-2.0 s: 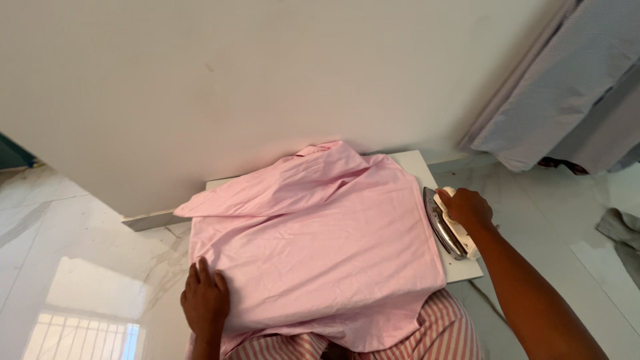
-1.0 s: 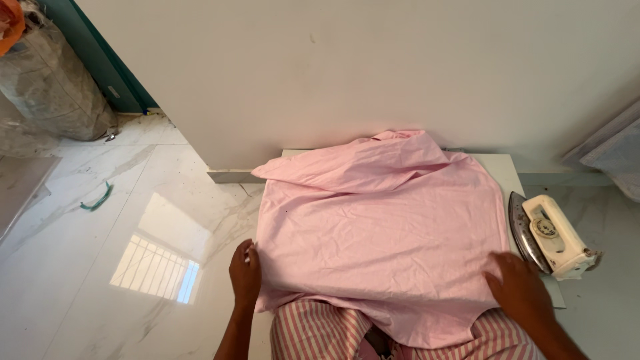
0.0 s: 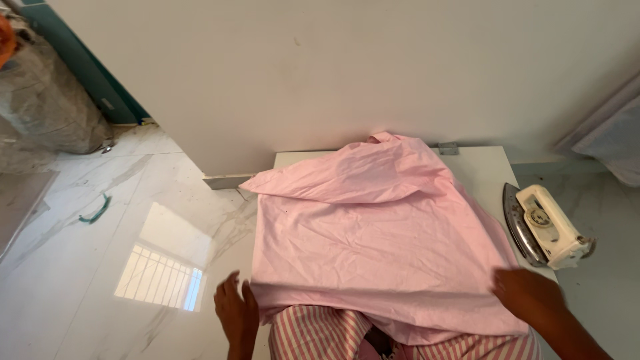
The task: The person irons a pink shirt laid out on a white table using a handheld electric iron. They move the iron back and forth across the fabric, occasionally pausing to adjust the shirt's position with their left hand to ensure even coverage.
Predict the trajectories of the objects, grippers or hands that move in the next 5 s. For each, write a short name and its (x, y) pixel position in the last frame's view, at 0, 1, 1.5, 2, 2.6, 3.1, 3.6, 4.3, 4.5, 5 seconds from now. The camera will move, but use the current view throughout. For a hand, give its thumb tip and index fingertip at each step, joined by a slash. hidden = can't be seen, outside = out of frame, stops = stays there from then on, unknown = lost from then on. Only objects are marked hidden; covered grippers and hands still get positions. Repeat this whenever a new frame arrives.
electric iron: (541, 228) (541, 228) (541, 228) (541, 228) (541, 228) (541, 228) (539, 223) (360, 241) (360, 234) (369, 217)
pink shirt: (380, 238) (381, 225) (374, 222) (377, 223) (384, 224) (382, 220) (378, 226) stops
left hand: (244, 283)/(236, 274) (320, 213)/(320, 199) (344, 200)/(345, 192) (356, 201)/(353, 182) (315, 207)/(311, 192) (309, 219)/(301, 202) (307, 222)/(299, 205) stops
right hand: (492, 289)/(499, 281) (432, 235)/(430, 228) (423, 168)/(435, 153) (468, 158)/(477, 144) (477, 181)/(481, 170) (509, 191)/(533, 171) (515, 187)/(535, 202) (335, 231)/(354, 226) (335, 223)/(353, 219) (346, 203)/(364, 199)

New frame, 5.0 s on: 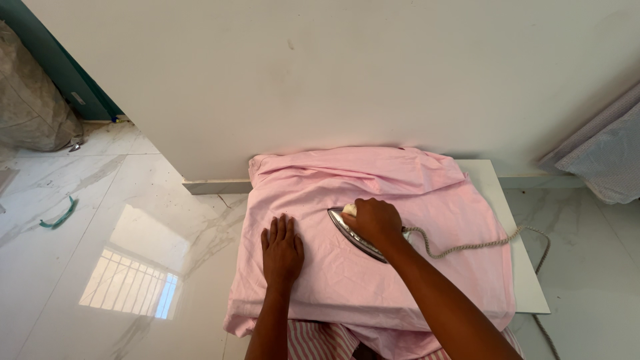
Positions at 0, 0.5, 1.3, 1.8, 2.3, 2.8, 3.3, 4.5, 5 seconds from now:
electric iron: (366, 232) (383, 224) (421, 222) (430, 225) (422, 234) (424, 218) (451, 216) (458, 229) (377, 238)
right hand: (342, 217)/(361, 212) (360, 206)/(379, 203) (396, 199)/(413, 198) (406, 201)/(418, 198) (398, 219)/(414, 215) (400, 194)/(417, 196) (425, 192)/(442, 195) (432, 216)/(429, 217) (355, 237)/(365, 224)

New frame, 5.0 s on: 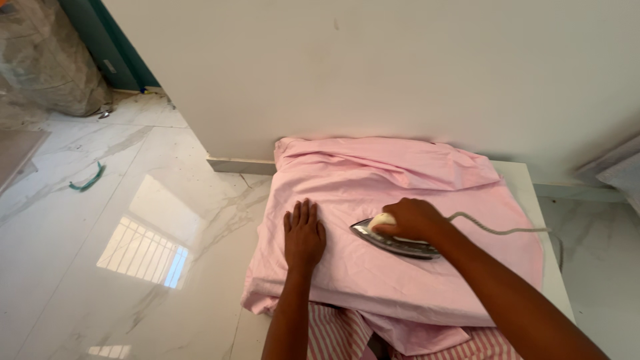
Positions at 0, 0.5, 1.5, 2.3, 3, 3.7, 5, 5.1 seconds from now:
electric iron: (400, 236) (346, 230) (342, 204) (393, 213) (421, 218) (450, 225) (341, 232) (336, 233)
right hand: (376, 233)/(386, 221) (323, 223)/(338, 215) (319, 193)/(340, 187) (370, 198)/(387, 193) (399, 202)/(416, 199) (429, 205)/(447, 205) (321, 207)/(335, 209) (316, 209)/(331, 212)

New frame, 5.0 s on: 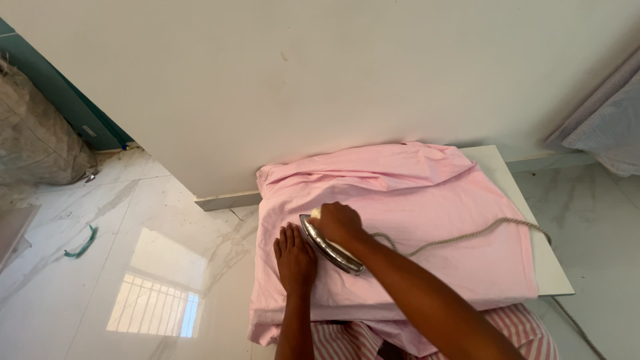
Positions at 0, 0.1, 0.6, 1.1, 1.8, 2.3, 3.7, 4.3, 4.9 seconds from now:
electric iron: (333, 242) (328, 244) (344, 241) (372, 236) (418, 227) (451, 222) (478, 227) (379, 245) (467, 225)
right hand: (308, 222)/(322, 221) (304, 225)/(320, 224) (318, 223)/(335, 221) (348, 216)/(365, 215) (396, 203)/(410, 204) (429, 195)/(446, 199) (453, 199)/(469, 202) (353, 230)/(370, 227) (445, 200)/(462, 201)

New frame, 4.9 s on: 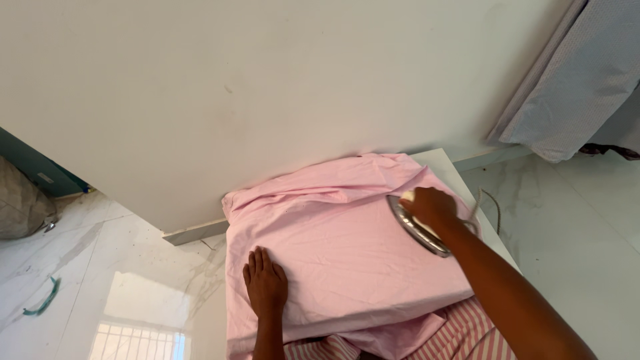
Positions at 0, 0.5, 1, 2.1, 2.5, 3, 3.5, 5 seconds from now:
electric iron: (424, 223) (445, 221) (380, 244) (442, 216) (465, 222) (461, 227) (336, 234) (285, 278)
pink shirt: (354, 255) (354, 255) (354, 255) (354, 255) (354, 255) (358, 248) (359, 239) (347, 239)
left hand: (273, 263)/(261, 249) (277, 263)/(264, 248) (277, 263)/(264, 248) (275, 265)/(261, 250) (276, 267)/(262, 251) (277, 272)/(264, 256) (353, 281)/(346, 261) (384, 268)/(374, 246)
right hand: (400, 202)/(417, 201) (420, 200)/(437, 198) (353, 238)/(365, 228) (419, 197)/(433, 194) (444, 197)/(464, 197) (437, 204)/(456, 201) (311, 228)/(326, 216) (258, 282)/(272, 268)

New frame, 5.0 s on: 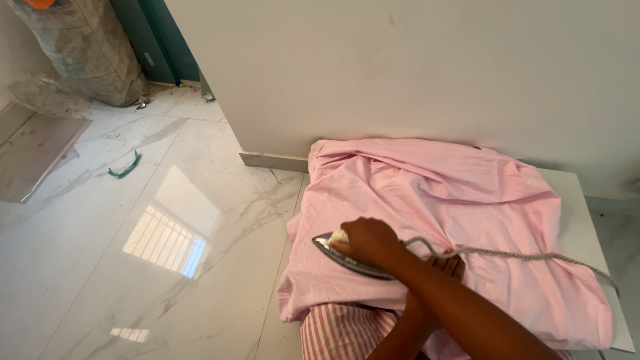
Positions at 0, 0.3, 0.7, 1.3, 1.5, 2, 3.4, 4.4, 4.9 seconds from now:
electric iron: (358, 254) (361, 246) (369, 235) (361, 210) (363, 217) (369, 251) (366, 247) (394, 256) (500, 266)
left hand: (465, 288)/(460, 261) (459, 306)/(459, 285) (328, 239)/(321, 220) (330, 240)/(311, 219) (335, 243)/(314, 221) (311, 242)/(309, 246) (312, 218)/(308, 203) (297, 223)/(297, 231) (277, 220)/(277, 230)
right hand: (332, 246)/(347, 238) (336, 238)/(351, 229) (344, 222)/(359, 214) (336, 194)/(352, 191) (338, 200)/(353, 195) (343, 242)/(359, 235) (340, 235)/(356, 231) (368, 239)/(384, 236) (474, 236)/(484, 236)

